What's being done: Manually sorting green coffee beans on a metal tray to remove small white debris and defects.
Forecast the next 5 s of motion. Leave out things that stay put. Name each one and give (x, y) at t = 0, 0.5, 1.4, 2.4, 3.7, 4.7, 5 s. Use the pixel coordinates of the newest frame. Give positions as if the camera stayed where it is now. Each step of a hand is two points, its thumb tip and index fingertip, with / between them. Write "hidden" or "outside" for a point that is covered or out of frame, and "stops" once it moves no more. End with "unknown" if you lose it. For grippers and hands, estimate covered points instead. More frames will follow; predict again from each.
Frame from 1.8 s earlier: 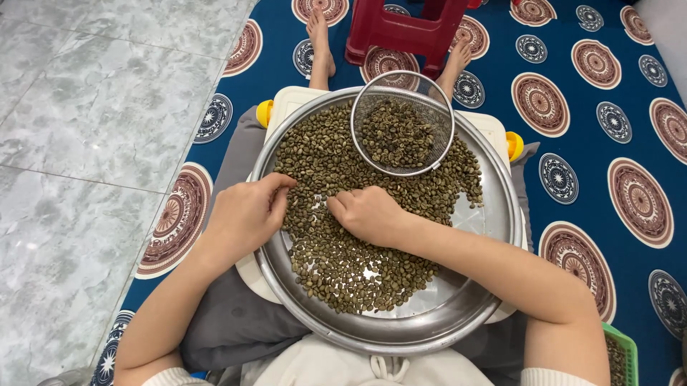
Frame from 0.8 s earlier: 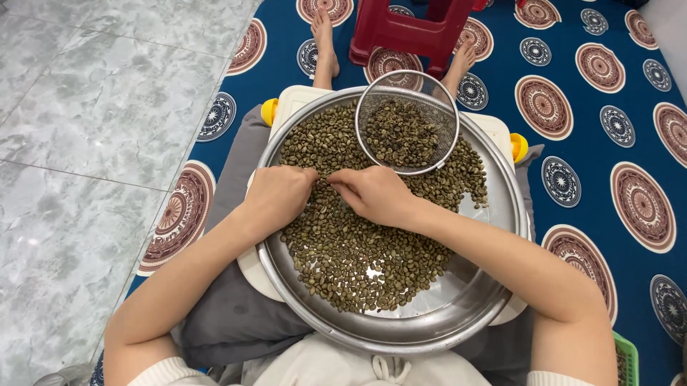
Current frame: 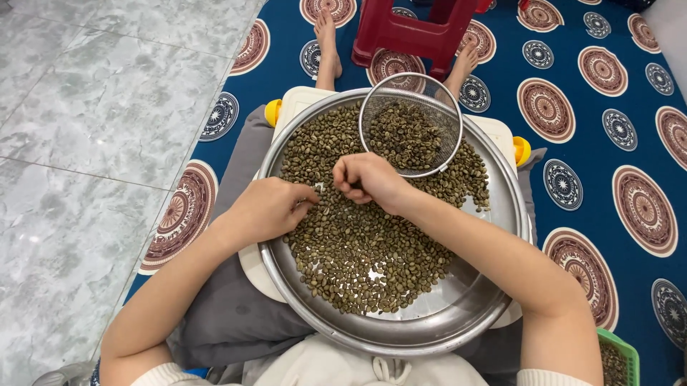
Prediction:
left hand: (301, 202)/(311, 201) (309, 197)/(307, 192) (288, 157)/(289, 154) (300, 197)/(310, 190) (306, 198)/(304, 194) (304, 186)/(310, 187) (308, 195)/(312, 198)
right hand: (347, 177)/(339, 179) (341, 192)/(334, 189) (337, 183)/(332, 184) (345, 179)/(325, 180) (329, 187)/(325, 188) (335, 205)/(336, 200) (353, 170)/(347, 171)

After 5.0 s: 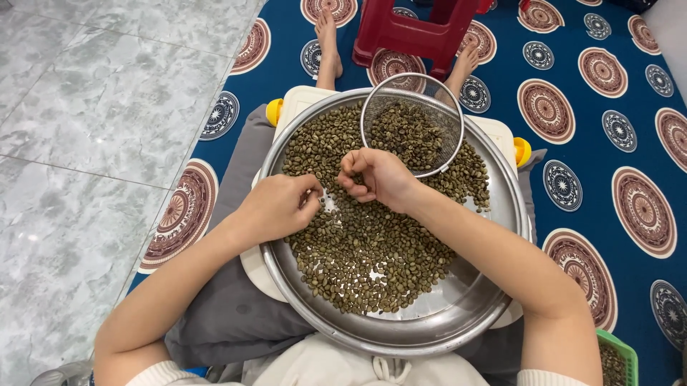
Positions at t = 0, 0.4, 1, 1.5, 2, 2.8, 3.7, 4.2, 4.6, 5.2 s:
left hand: (308, 195)/(313, 199) (309, 198)/(312, 198) (292, 193)/(292, 197) (300, 167)/(281, 206) (295, 234)/(309, 229) (300, 187)/(301, 185) (297, 208)/(303, 207) (304, 205)/(305, 206) (279, 170)/(288, 180) (284, 198)/(289, 196)
right hand: (353, 170)/(348, 171) (336, 199)/(326, 195) (343, 175)/(336, 177) (328, 203)/(321, 201) (340, 172)/(328, 179) (332, 203)/(327, 199) (321, 203)/(317, 198) (336, 174)/(332, 180) (336, 177)/(322, 183) (330, 184)/(321, 184)

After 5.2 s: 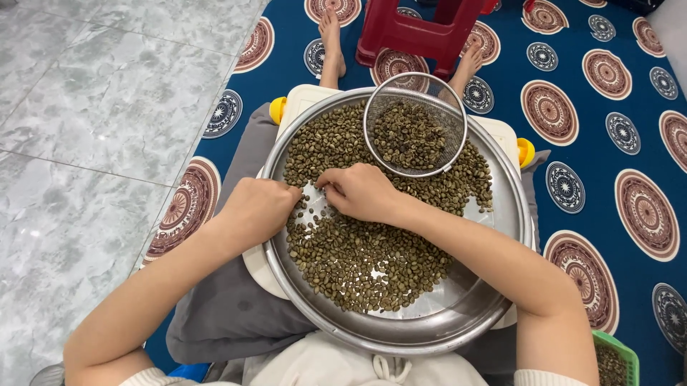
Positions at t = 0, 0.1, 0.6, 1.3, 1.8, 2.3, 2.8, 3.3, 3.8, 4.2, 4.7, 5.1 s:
left hand: (284, 197)/(290, 195) (286, 197)/(290, 193) (269, 142)/(273, 143) (285, 190)/(290, 193) (296, 187)/(294, 188) (274, 160)/(279, 159) (296, 177)/(299, 177) (303, 176)/(303, 176) (304, 181)/(306, 177) (299, 180)/(300, 178) (303, 178)/(303, 180) (313, 174)/(305, 173)
right hand: (331, 184)/(322, 184) (328, 189)/(319, 186) (315, 187)/(310, 183) (314, 174)/(314, 186) (335, 186)/(330, 186) (335, 194)/(331, 193) (343, 158)/(340, 164) (325, 184)/(318, 180) (327, 186)/(324, 182) (326, 187)/(326, 180) (377, 125)/(381, 137) (426, 85)/(405, 82)

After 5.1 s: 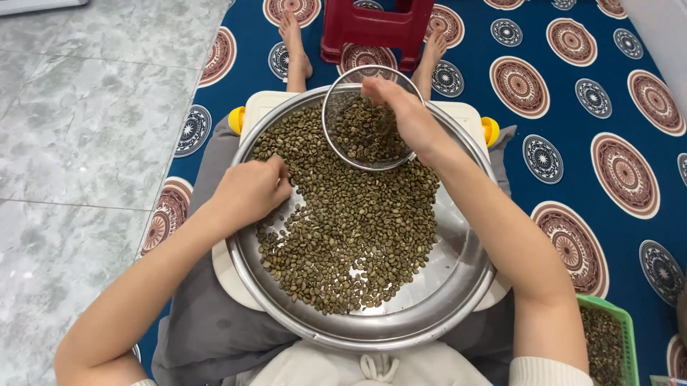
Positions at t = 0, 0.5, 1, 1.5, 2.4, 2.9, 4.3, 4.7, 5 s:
left hand: (284, 181)/(277, 180) (373, 111)/(389, 109) (319, 138)/(336, 131) (314, 173)/(320, 174) (329, 189)/(330, 191) (331, 185)/(332, 185) (321, 194)/(321, 196) (323, 196)/(319, 194) (322, 192)/(322, 189)
right hand: (381, 81)/(363, 79) (391, 134)/(387, 127) (387, 186)/(386, 183) (384, 195)/(381, 191) (371, 222)/(372, 220) (375, 194)/(374, 193) (348, 208)/(346, 204) (367, 181)/(357, 179) (367, 174)/(358, 181)

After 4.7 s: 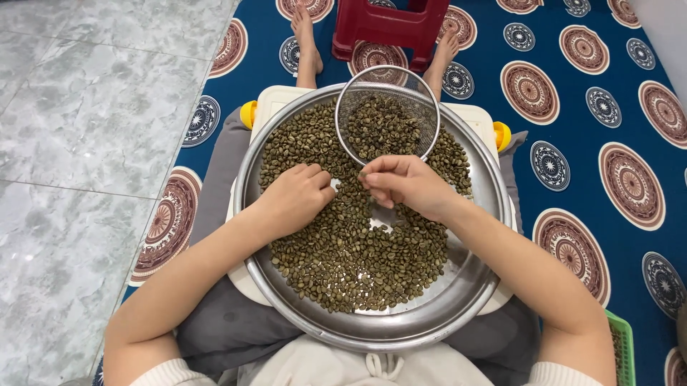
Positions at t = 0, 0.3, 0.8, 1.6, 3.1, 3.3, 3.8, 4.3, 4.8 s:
left hand: (327, 193)/(323, 191) (326, 189)/(327, 187) (311, 175)/(314, 195) (310, 189)/(322, 185) (338, 207)/(341, 206) (341, 209)/(341, 208) (338, 205)/(337, 200) (323, 209)/(331, 213) (328, 208)/(329, 208)
right hand: (372, 179)/(362, 177) (372, 172)/(363, 179) (369, 212)/(360, 203) (359, 197)/(345, 180) (362, 196)/(358, 192) (376, 179)/(372, 182) (373, 216)/(366, 213) (366, 209)/(367, 206) (379, 181)/(372, 182)

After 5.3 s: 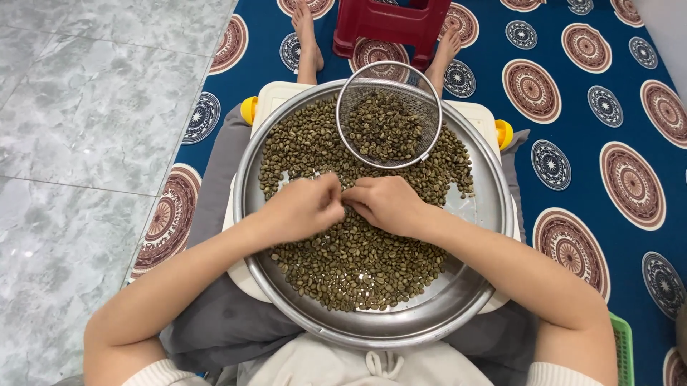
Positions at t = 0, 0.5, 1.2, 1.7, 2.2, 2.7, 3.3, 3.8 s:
left hand: (334, 201)/(335, 200) (309, 189)/(320, 191) (308, 183)/(315, 181) (310, 186)/(317, 184) (303, 178)/(310, 175) (272, 177)/(280, 175) (289, 173)/(290, 171) (286, 167)/(290, 163)
right hand: (353, 200)/(347, 197) (370, 172)/(363, 177) (344, 191)/(341, 191) (371, 190)/(362, 186) (360, 194)/(353, 189) (351, 198)/(346, 195) (340, 199)/(338, 200) (320, 174)/(312, 172)

